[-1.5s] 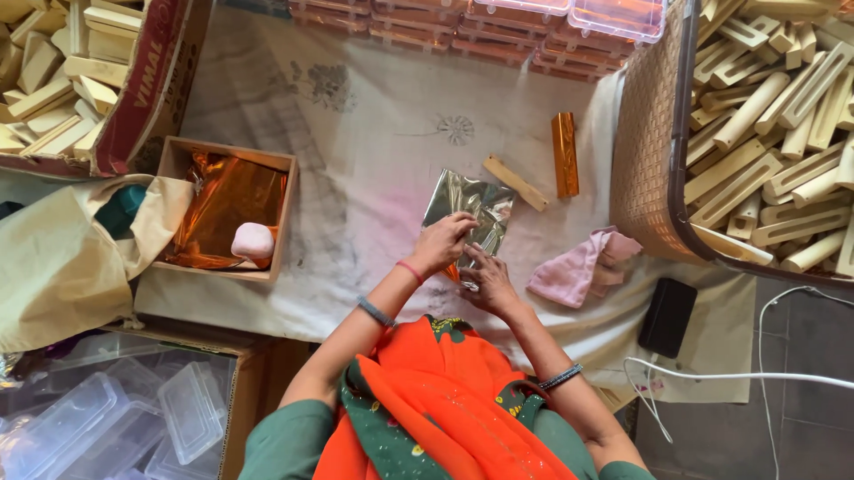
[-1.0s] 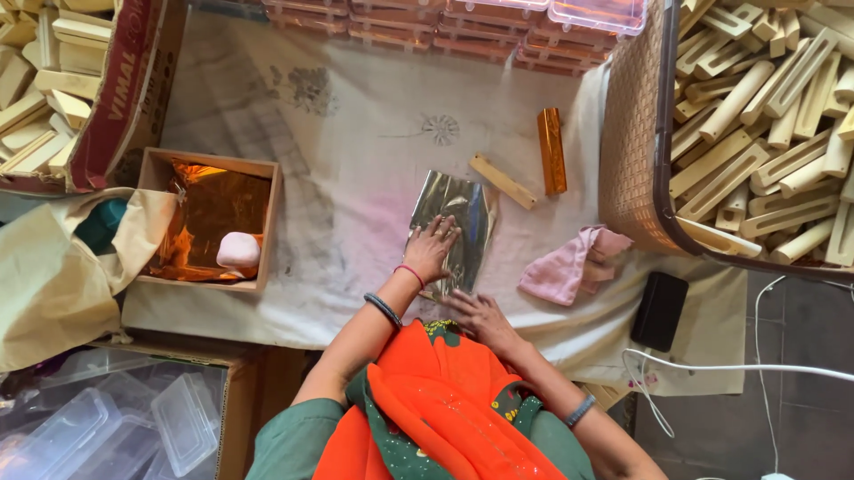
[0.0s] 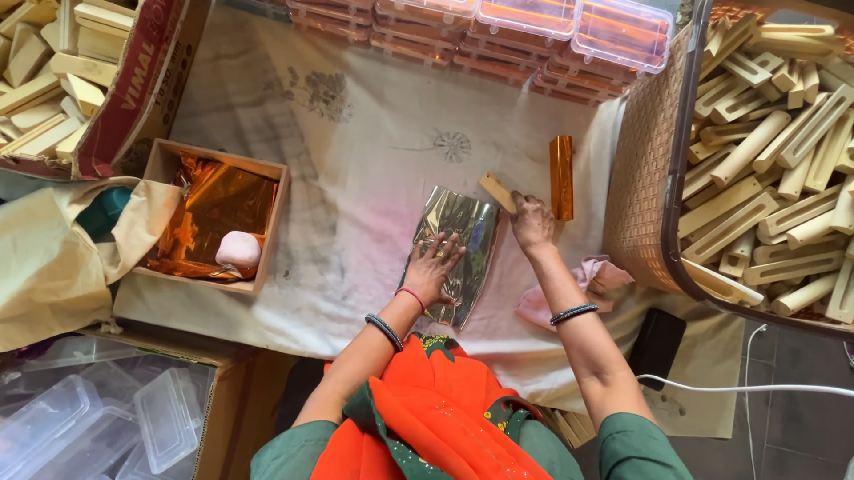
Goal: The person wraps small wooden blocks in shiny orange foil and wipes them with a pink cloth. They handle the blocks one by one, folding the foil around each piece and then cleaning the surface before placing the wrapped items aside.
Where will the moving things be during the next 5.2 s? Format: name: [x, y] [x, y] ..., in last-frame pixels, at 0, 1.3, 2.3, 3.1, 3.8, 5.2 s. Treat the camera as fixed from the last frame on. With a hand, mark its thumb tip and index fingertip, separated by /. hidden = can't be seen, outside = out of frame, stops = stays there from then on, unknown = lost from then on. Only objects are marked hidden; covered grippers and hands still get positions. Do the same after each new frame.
orange foil sheet: [452, 255] [455, 258] [456, 264] [454, 266] stops
wooden block with small holes: [503, 197] [451, 225] [455, 231] stops
left hand: [453, 308]/[464, 246] [451, 309]/[462, 251] [445, 258]/[459, 230] [442, 258]/[459, 227] [437, 228]/[445, 200] [434, 256]/[449, 233]
right hand: [509, 215]/[512, 193] [468, 239]/[462, 218] [473, 235]/[480, 213] [483, 221]/[483, 208] [473, 246]/[471, 237] [490, 235]/[495, 229]

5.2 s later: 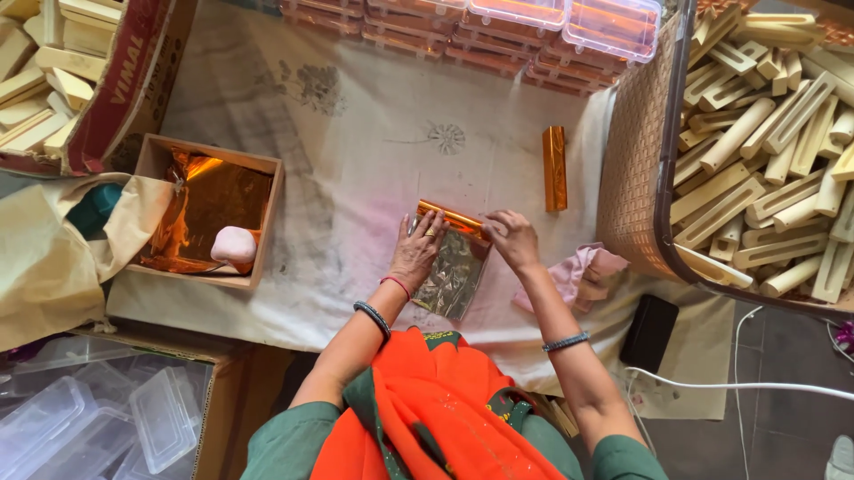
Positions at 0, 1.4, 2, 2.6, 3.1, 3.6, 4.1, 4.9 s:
wooden block with small holes: [454, 220] [454, 227] [449, 226] [451, 230] [448, 238] [447, 247] [443, 254] [442, 268]
left hand: [431, 245]/[446, 221] [431, 220]/[436, 212] [428, 231]/[427, 199] [432, 234]/[437, 220] [434, 236]/[437, 216] [429, 247]/[430, 234] [430, 254]/[429, 236] [430, 276]/[427, 261]
right hand: [487, 222]/[491, 216] [468, 241]/[473, 228] [478, 239]/[476, 227] [466, 244]/[477, 234] [463, 253]/[464, 237] [462, 251]/[464, 238] [458, 269]/[461, 255] [455, 281]/[460, 264]

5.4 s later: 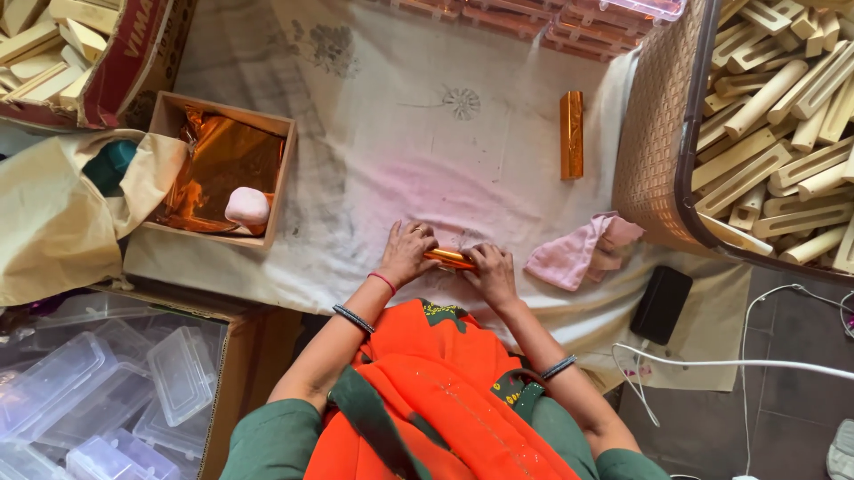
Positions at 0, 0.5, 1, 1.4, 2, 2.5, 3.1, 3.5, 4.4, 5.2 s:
orange foil sheet: [450, 259] [446, 265] [514, 171] [531, 138] [539, 136] [547, 136] [552, 131] [544, 143] stops
wooden block with small holes: [450, 259] [446, 265] [514, 171] [531, 138] [539, 136] [548, 136] [554, 132] [547, 143] stops
tan slotted wooden block: hidden hidden [808, 168] [808, 168] [808, 168] [808, 168] [808, 168] [808, 168] [808, 168] [743, 182]
left hand: [438, 264]/[434, 249] [436, 272]/[437, 236] [402, 233]/[407, 234] [401, 233]/[406, 234] [402, 235]/[407, 237] [402, 235]/[406, 237] [401, 235]/[406, 238] [438, 224]/[437, 227] [451, 216]/[449, 235] [448, 216]/[445, 236]
right hand: [461, 275]/[463, 255] [472, 280]/[469, 262] [513, 197]/[528, 188] [526, 159]/[542, 155] [541, 164]/[553, 146] [549, 157]/[549, 148] [548, 152]/[553, 152] [516, 247]/[521, 233] [830, 183]/[841, 178] [849, 160]/[833, 173]

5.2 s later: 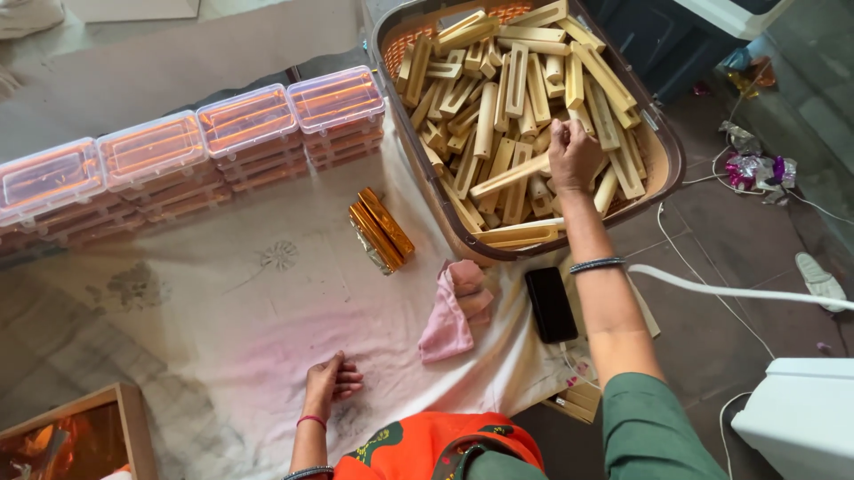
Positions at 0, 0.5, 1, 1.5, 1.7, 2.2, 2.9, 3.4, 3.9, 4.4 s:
pale slotted wooden block: [604, 77] [604, 77] [604, 77] [604, 77] [603, 75] [541, 84] [508, 84] [317, 367] [292, 386] [293, 373]
pale slotted wooden block: hidden hidden hidden hidden hidden hidden [505, 107] [264, 403] [249, 356] [266, 326]
tan slotted wooden block: [514, 175] [507, 203] stops
yellowish slotted wooden block: [574, 80] [574, 80] [543, 76] [513, 100] [513, 100] [513, 100] hidden hidden hidden hidden
left hand: [339, 351]/[351, 367] [340, 351]/[352, 367] [339, 349]/[353, 366] [341, 350]/[354, 368] [341, 351]/[353, 369] [340, 352]/[354, 369] [338, 353]/[355, 367] [280, 373]/[317, 352] [257, 380]/[282, 360] [273, 371]/[294, 371]
right hand: [557, 119]/[558, 131] [539, 116]/[562, 80] [553, 92]/[561, 93] [590, 97]/[615, 72] [599, 108]/[624, 82] [556, 93]/[565, 94] [507, 115]/[520, 92] [333, 367]/[320, 379] [315, 349]/[320, 316] [435, 306]/[439, 282]

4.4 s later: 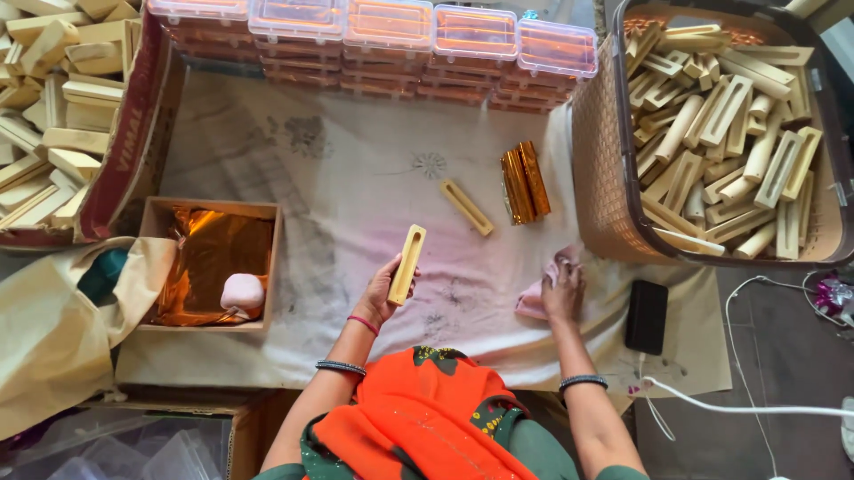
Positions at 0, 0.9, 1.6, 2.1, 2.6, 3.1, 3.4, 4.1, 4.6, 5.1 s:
pink cloth: [550, 288] [437, 286] [426, 293] [440, 230] [431, 278] [443, 244] [447, 225] [424, 285] [456, 214] [417, 255]
pale slotted wooden block: [407, 264] [423, 258] [418, 236] [423, 248] [423, 239] [421, 247] [422, 246] [405, 228] [433, 252] [407, 226]
left hand: [398, 253]/[414, 262] [419, 245]/[434, 247] [409, 229]/[424, 223] [403, 232]/[439, 225] [401, 230]/[426, 231] [413, 236]/[432, 238] [416, 236]/[430, 256] [388, 217]/[410, 229] [434, 250]/[441, 260] [398, 222]/[420, 237]
right hand: [542, 277]/[557, 259] [434, 305]/[425, 279] [427, 292]/[416, 275] [438, 229]/[438, 212] [441, 270]/[435, 256] [434, 252]/[433, 234] [445, 248]/[441, 217] [429, 289]/[425, 276] [459, 197]/[463, 195] [417, 276]/[418, 257]

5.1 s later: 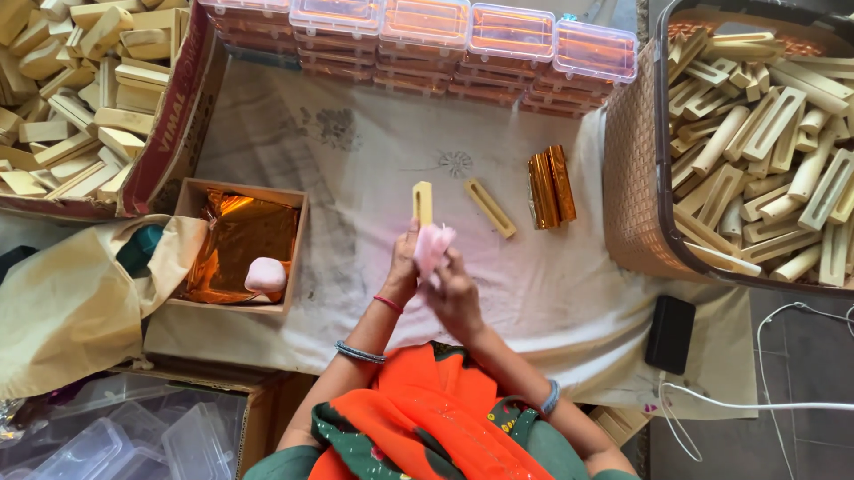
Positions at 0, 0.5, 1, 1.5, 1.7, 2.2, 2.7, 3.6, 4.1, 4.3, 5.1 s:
pink cloth: [432, 253] [466, 233] [476, 221] [440, 288] [468, 223] [436, 297] [428, 265] [483, 247] [459, 270] [460, 271] [419, 260]
pale slotted wooden block: [423, 224] [450, 256] [442, 241] [440, 239] [444, 241] [439, 236] [433, 230] [404, 234] [412, 245] [415, 246] [430, 238]
left hand: [414, 221]/[436, 236] [451, 247]/[458, 256] [430, 238]/[441, 229] [410, 230]/[436, 224] [422, 229]/[444, 225] [420, 232]/[429, 221] [424, 240]/[438, 238] [393, 235]/[405, 248] [398, 240]/[413, 255] [394, 241]/[415, 253] [398, 237]/[430, 254]
right hand: [431, 275]/[433, 255] [460, 200]/[464, 189] [480, 211]/[478, 202] [434, 274]/[421, 261] [467, 232]/[457, 223] [442, 282]/[432, 275] [421, 273]/[423, 250] [504, 217]/[494, 222] [462, 268]/[461, 251] [446, 268]/[451, 243] [413, 272]/[412, 250]

